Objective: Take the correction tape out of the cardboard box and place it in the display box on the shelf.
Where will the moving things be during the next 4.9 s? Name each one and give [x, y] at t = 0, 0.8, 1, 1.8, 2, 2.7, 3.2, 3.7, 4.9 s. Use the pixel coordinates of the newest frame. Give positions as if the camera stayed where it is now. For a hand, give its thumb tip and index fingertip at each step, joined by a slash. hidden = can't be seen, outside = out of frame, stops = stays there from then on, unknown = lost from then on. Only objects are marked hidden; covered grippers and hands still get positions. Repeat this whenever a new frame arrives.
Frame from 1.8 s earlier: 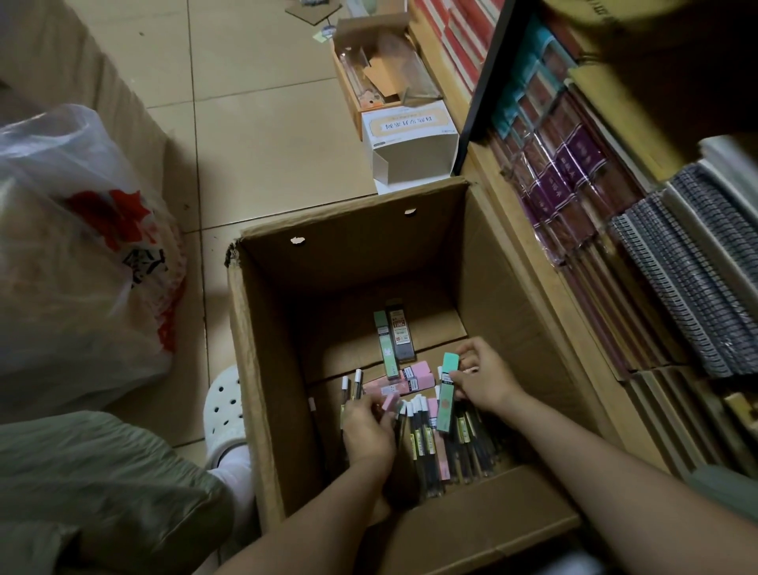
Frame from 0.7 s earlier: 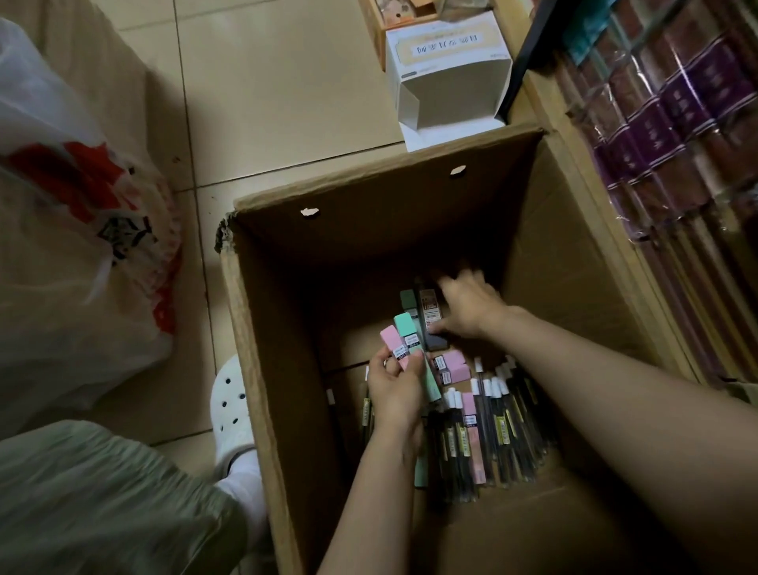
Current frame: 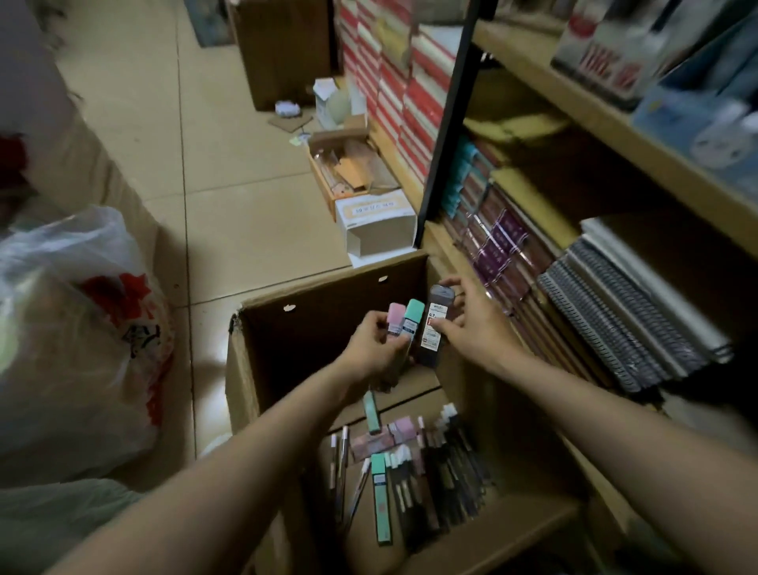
green correction tape case: [407, 328] [503, 104] [504, 98] [500, 112] [533, 101] outside outside outside outside
pink correction tape case: [393, 324] [485, 93] [486, 91] [486, 104] [516, 94] [689, 157] [727, 112] [738, 116] outside
black correction tape case: [435, 324] outside outside outside outside stops
left hand: [408, 334]/[398, 320] [514, 90]/[508, 78] [510, 85]/[503, 72] [505, 96]/[501, 81] [540, 87]/[539, 67] outside outside outside [693, 185]/[731, 93]
right hand: [432, 319]/[438, 284] outside outside outside outside outside outside outside outside

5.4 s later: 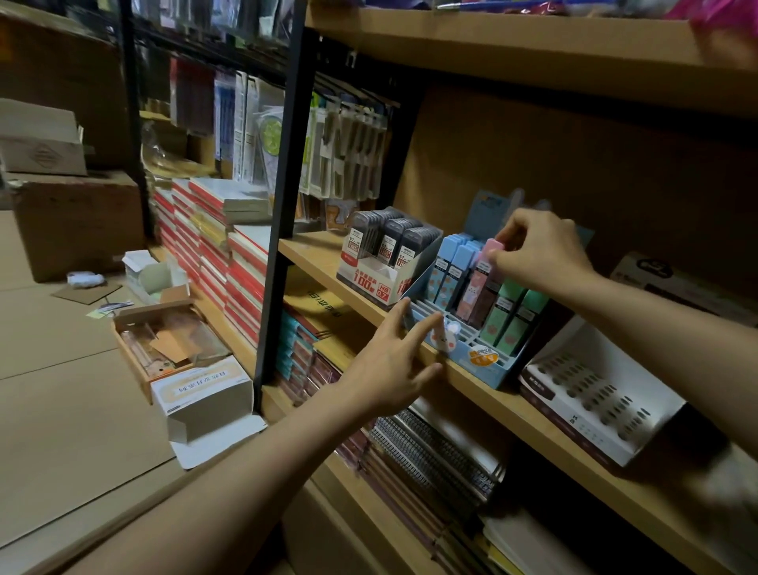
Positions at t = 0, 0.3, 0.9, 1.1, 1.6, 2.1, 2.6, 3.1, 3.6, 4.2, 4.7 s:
left hand: [444, 366]/[445, 308] [445, 371]/[453, 311] [401, 409]/[405, 391] [314, 564]/[317, 557] outside outside outside outside outside outside outside
right hand: [488, 246]/[497, 244] [477, 260]/[486, 258] [429, 357]/[431, 357] [345, 540]/[338, 533] outside outside outside outside outside outside outside

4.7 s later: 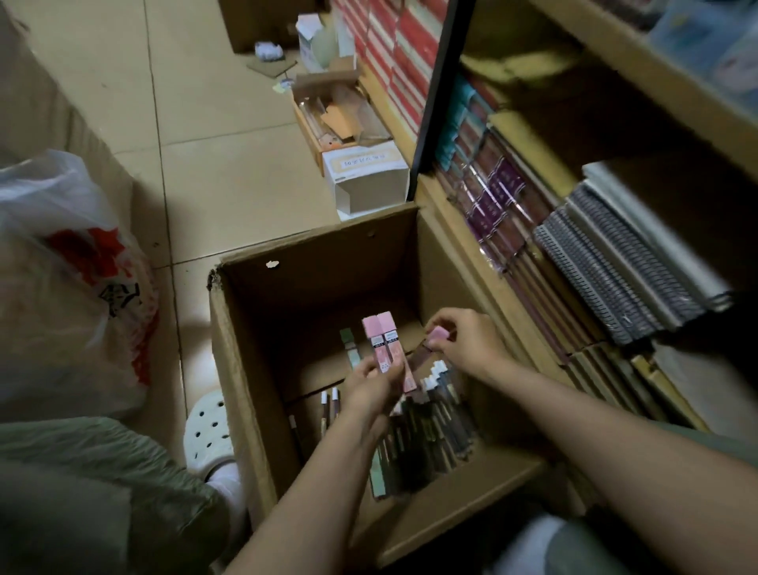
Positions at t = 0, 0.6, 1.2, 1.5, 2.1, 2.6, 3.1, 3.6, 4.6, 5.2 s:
pink correction tape case: [378, 344] [550, 173] [706, 2] outside outside outside outside outside outside outside
pink correction tape case: [396, 349] [578, 189] [754, 12] outside outside outside outside outside hidden outside
pink correction tape case: [425, 350] [648, 206] outside outside outside outside outside outside hidden hidden
left hand: [403, 360]/[398, 352] [574, 225]/[579, 195] [726, 58]/[740, 37] [726, 21]/outside [711, 19]/outside [743, 15]/outside [654, 9]/[673, 12] [655, 2]/[683, 16] outside [732, 141]/outside
right hand: [431, 338]/[425, 334] [708, 151]/[752, 106] outside outside outside outside outside outside outside outside

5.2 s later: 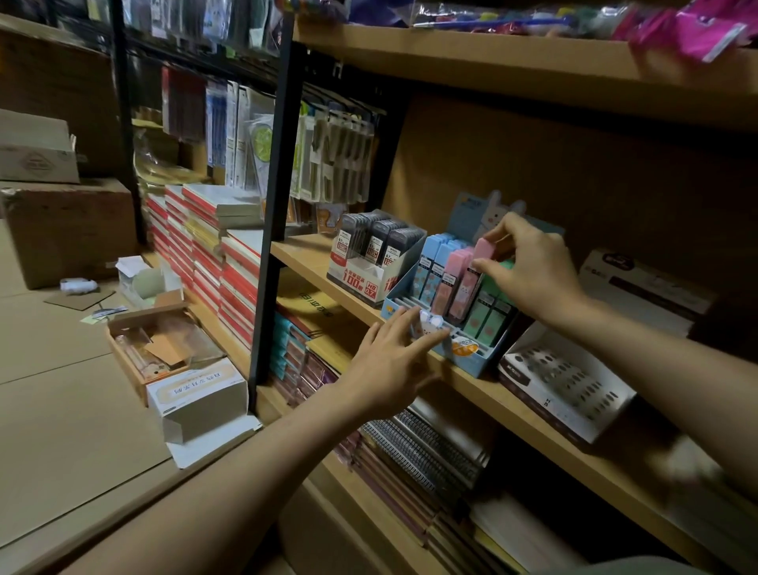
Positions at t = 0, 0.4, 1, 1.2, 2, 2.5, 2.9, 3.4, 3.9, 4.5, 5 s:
green correction tape case: hidden hidden hidden outside outside outside outside [279, 542] [405, 415] [426, 306] [423, 326]
green correction tape case: hidden hidden hidden outside outside outside outside [310, 549] [459, 434] [515, 297] [484, 302]
left hand: [440, 371]/[448, 322] [435, 371]/[447, 323] [404, 386]/[413, 349] [324, 487]/[324, 484] outside outside outside [273, 546]/[274, 545] [399, 416]/[408, 421] [422, 313]/[434, 316] [426, 319]/[434, 316]
right hand: [471, 264]/[483, 244] [465, 276]/[478, 260] [443, 281]/[450, 266] [339, 448]/[342, 441] outside outside outside [301, 502]/[303, 477] [457, 389]/[468, 370] [523, 273]/[539, 258] [484, 282]/[497, 271]

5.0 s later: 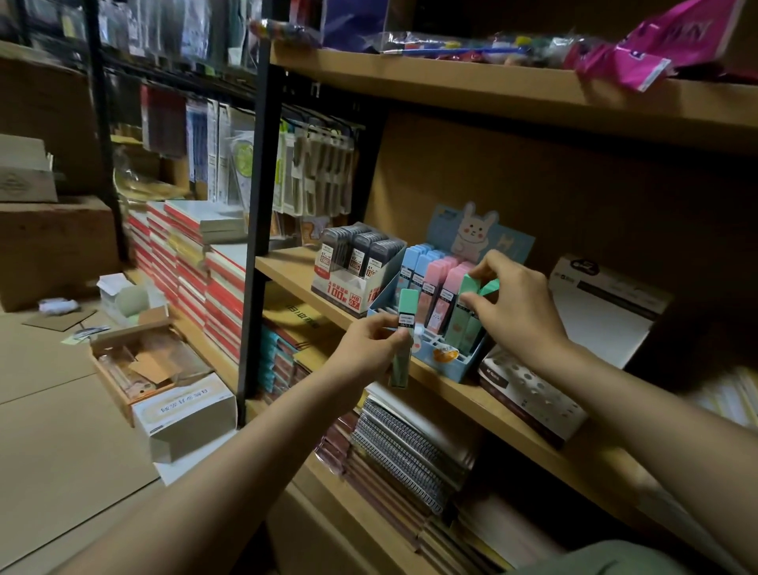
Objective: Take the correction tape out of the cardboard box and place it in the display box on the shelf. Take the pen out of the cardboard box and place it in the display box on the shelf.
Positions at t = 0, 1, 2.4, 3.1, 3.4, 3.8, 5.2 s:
green correction tape case: [404, 336] [450, 353] [476, 318] stops
left hand: [407, 328]/[415, 325] [449, 347]/[464, 343] [461, 361]/[457, 295] [454, 319]/[464, 253] [445, 321]/[462, 258] [394, 413]/[398, 386] outside
right hand: [461, 291]/[472, 280] [446, 330]/[454, 304] [486, 309]/[496, 274] [507, 323]/[503, 272] [517, 317]/[509, 261] [442, 395]/[440, 395] outside

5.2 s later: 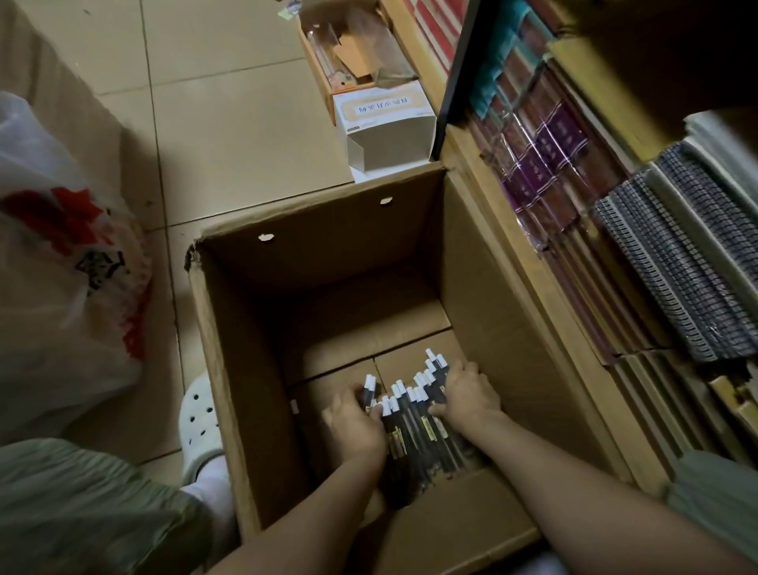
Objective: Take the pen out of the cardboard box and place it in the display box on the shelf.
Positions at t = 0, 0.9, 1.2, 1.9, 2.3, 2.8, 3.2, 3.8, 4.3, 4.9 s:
bunch of black pens with white caps: [370, 397] [364, 391] [324, 402] [354, 434] [369, 380] [520, 167] hidden hidden outside hidden
bunch of black pens with white caps: [441, 377] [445, 380] [442, 377] [442, 381] [456, 370] [734, 217] hidden hidden outside hidden
left hand: [374, 403]/[360, 387] [371, 382]/[384, 385] [338, 420]/[304, 397] [376, 449]/[355, 436] [377, 380]/[384, 381] [648, 96]/[610, 162] unknown
right hand: [429, 405]/[455, 364] [437, 395]/[445, 389] [431, 384]/[431, 385] [433, 389]/[432, 385] [448, 370]/[443, 373] [750, 165]/[738, 153] unknown

